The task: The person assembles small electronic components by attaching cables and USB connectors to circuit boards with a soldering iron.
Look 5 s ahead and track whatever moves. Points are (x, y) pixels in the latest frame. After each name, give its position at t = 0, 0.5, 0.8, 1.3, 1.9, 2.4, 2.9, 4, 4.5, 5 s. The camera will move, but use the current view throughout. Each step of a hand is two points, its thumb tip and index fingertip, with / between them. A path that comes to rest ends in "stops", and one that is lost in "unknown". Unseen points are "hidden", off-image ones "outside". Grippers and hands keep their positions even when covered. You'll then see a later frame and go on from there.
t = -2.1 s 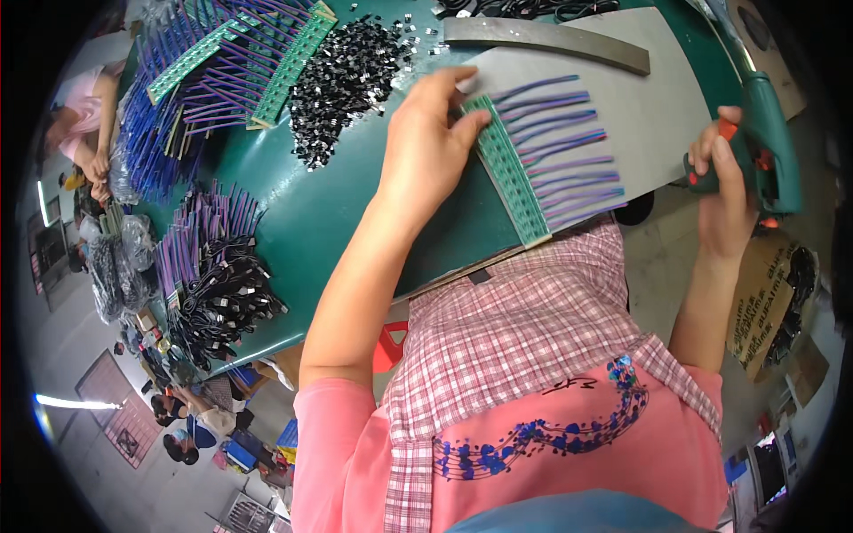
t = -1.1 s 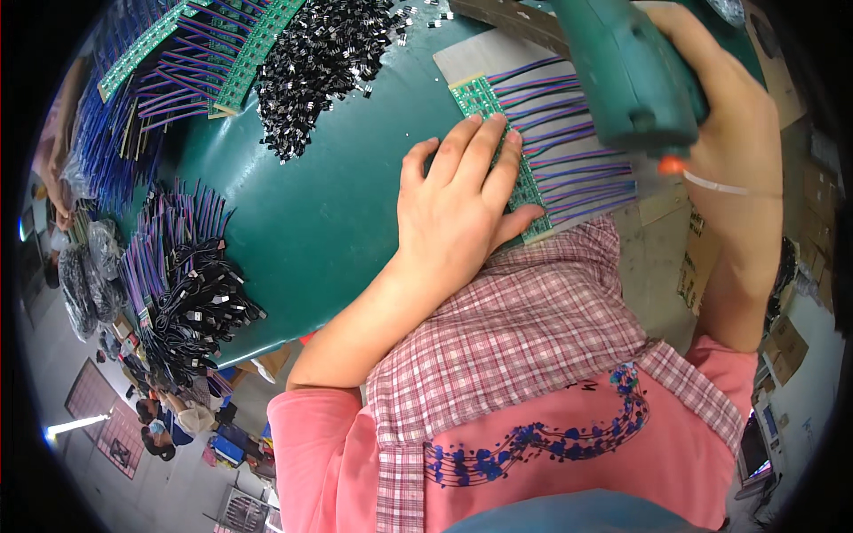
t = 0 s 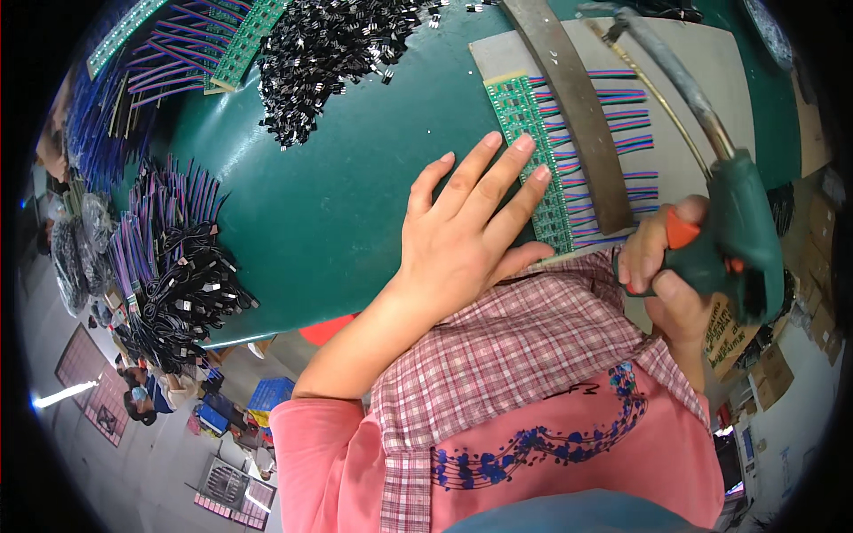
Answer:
green soldering gun: (737, 220) (725, 203) (741, 213) (636, 169) (669, 157) (728, 208) (683, 266) (653, 290) (635, 291) (636, 289)
green circuit board strip with wires: (533, 163) (540, 190) stops
small black connector: hidden hidden hidden (559, 215) (554, 207) hidden hidden (492, 118) (493, 118) hidden
left hand: (543, 253)/(541, 177) (521, 214)/(518, 153) (382, 85)/(383, 71) (544, 215)/(550, 214) (538, 217)/(537, 221) (500, 146)/(492, 150) (464, 121)/(467, 138) (492, 122)/(483, 142) (486, 122)/(475, 147) unknown
right hand: (664, 283)/(674, 196) (663, 254)/(659, 179) (678, 259)/(677, 183) (573, 229)/(587, 184) (593, 213)/(595, 193) (668, 257)/(682, 182) (616, 288)/(629, 250) (609, 292)/(603, 303) (589, 299)/(594, 299) (593, 295)/(594, 300)

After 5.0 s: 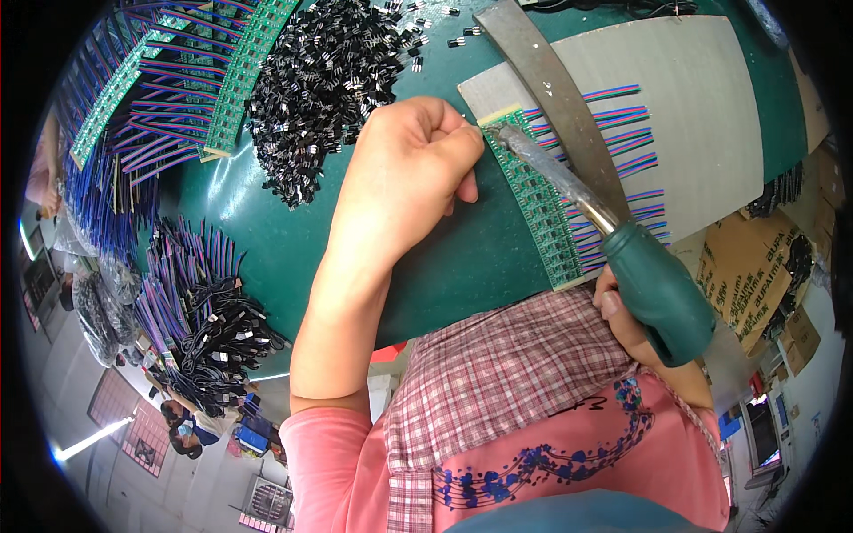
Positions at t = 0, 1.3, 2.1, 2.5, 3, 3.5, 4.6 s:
green soldering gun: (649, 277) (644, 277) (649, 277) (696, 275) (812, 185) (793, 228) (650, 193)
right hand: (606, 288)/(609, 292) (598, 290)/(606, 287) (605, 289)/(608, 285) (639, 288)/(649, 268) (810, 175)/(804, 156) (730, 238)/(743, 184) (572, 266)/(584, 204)

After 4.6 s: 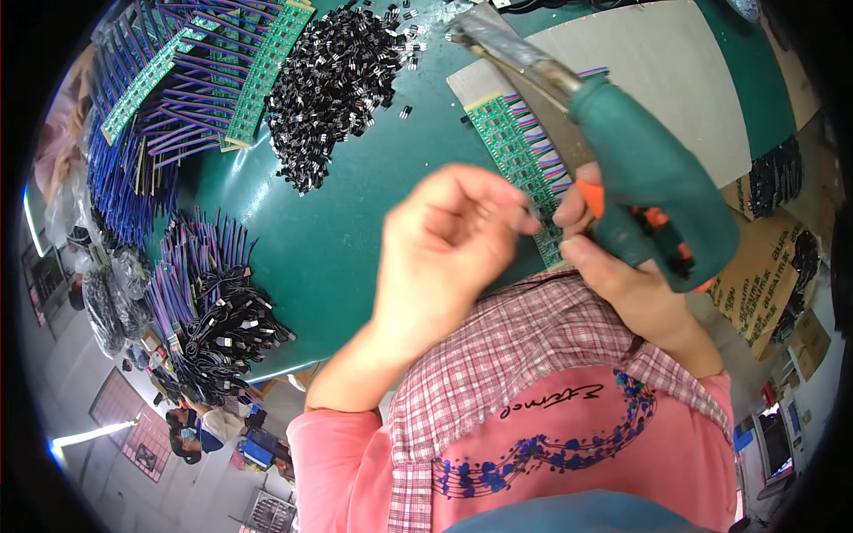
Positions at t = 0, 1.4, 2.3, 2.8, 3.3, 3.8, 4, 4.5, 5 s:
green soldering gun: (640, 167) (651, 256) (661, 269) (669, 254) (691, 248) (641, 174) (587, 218) (661, 256) (649, 267)
small black connector: (532, 211) (482, 134) (485, 136) (482, 135) stops
small black connector: hidden hidden hidden hidden hidden (569, 239) (555, 262) (489, 145) (489, 146)
left hand: (507, 209)/(510, 192) (482, 137)/(479, 153) (482, 135)/(480, 154) (468, 124)/(462, 139) (461, 62)/(451, 58) (550, 243)/(552, 228) (533, 273)/(531, 269) (485, 145)/(482, 160) (486, 146)/(480, 162)
right hand: (571, 243)/(578, 181) (611, 281)/(611, 269) (605, 285)/(612, 286) (611, 285)/(608, 276) (629, 270)/(627, 257) (576, 247)/(578, 212) (561, 278)/(560, 243) (608, 285)/(600, 265) (597, 292)/(599, 257)

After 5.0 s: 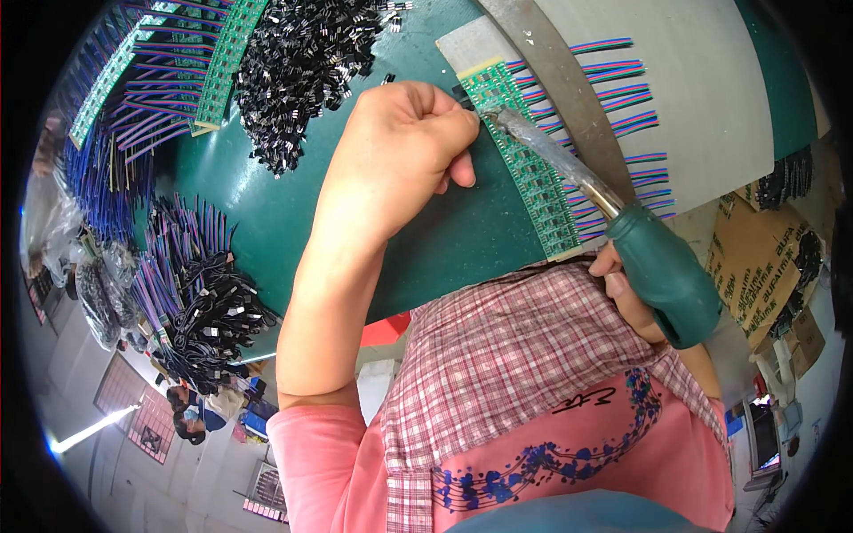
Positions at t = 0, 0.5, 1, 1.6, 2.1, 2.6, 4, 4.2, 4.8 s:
green soldering gun: (654, 257) (655, 267) (666, 263) (679, 254) (652, 165) (615, 193) (654, 268) (654, 272) (668, 273)
small black connector: hidden hidden hidden hidden (573, 244) (557, 261) (488, 133) stops
left hand: (476, 118)/(469, 136) (479, 118)/(469, 136) (477, 115)/(468, 136) (400, 22)/(397, 11) (532, 229)/(543, 228) (529, 264)/(529, 254) (478, 134)/(477, 150) unknown
right hand: (597, 278)/(601, 241) (610, 274)/(616, 268) (602, 278)/(609, 249) (622, 273)/(617, 261) (574, 245)/(579, 202) (565, 257)/(556, 218) (610, 277)/(610, 268) (610, 280)/(612, 269) (609, 285)/(610, 256)

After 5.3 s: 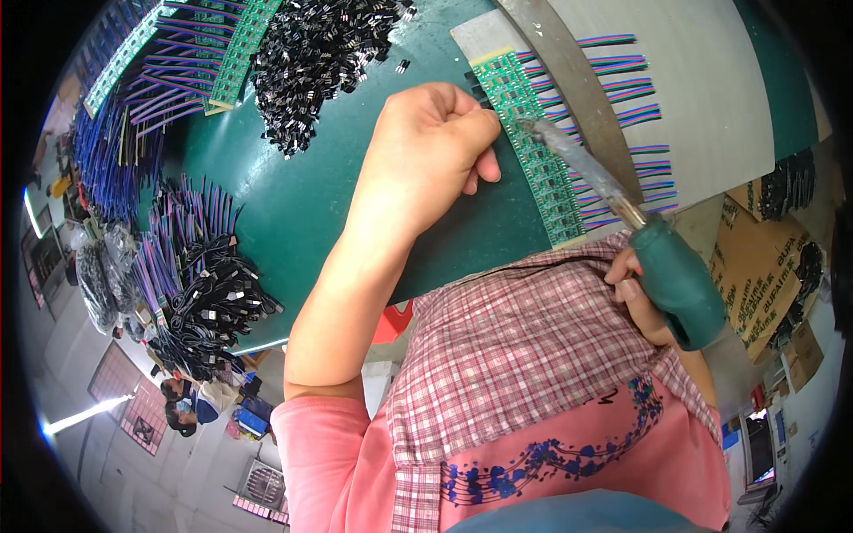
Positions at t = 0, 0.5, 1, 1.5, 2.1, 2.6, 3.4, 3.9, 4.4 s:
green soldering gun: (672, 266) (681, 254) (674, 202) (652, 144) (674, 244) (657, 267) (655, 272) (753, 233) (802, 129)
small black connector: (403, 67) (378, 73) (526, 206) (571, 227) (491, 134) (498, 131) (498, 133) (481, 135) (489, 127)
left hand: (495, 114)/(488, 133) (411, 72)/(407, 71) (510, 196)/(511, 176) (543, 253)/(555, 224) (488, 132)/(486, 147) (492, 128)/(488, 147) (495, 127)/(488, 145) (478, 135)/(479, 152) (386, 72)/(383, 71)
right hand: (619, 278)/(621, 250) (628, 276)/(626, 254) (604, 261)/(598, 229) (589, 241)/(586, 174) (606, 258)/(601, 231) (610, 279)/(614, 268) (612, 277)/(616, 272) (681, 228)/(687, 208) (802, 119)/(797, 109)

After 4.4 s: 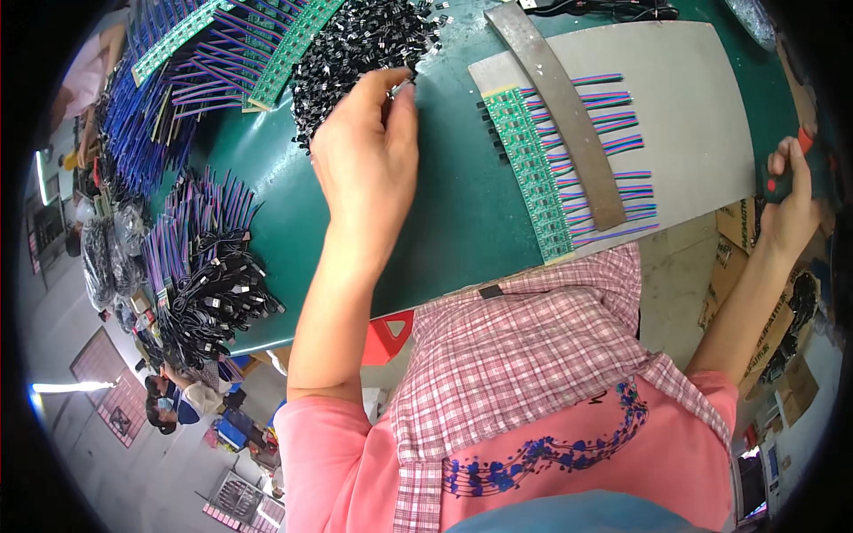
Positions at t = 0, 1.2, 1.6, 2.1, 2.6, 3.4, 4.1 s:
green soldering gun: (789, 153) (625, 197) (565, 241) (663, 260) (651, 293) (646, 306) (654, 295)
small black connector: (408, 80) (553, 239) (531, 207) (505, 172) stops
left hand: (413, 96)/(410, 95) (544, 240)/(544, 235) (520, 283)/(527, 273) (496, 170)/(496, 186) (496, 171)/(496, 189) (501, 164)/(501, 184) (502, 167)/(499, 184)
right hand: (789, 143)/(785, 135) (565, 260)/(567, 204) (551, 299)/(557, 224) (605, 287)/(605, 256) (603, 311)/(607, 297) (607, 309)/(610, 301) (608, 310)/(614, 293)

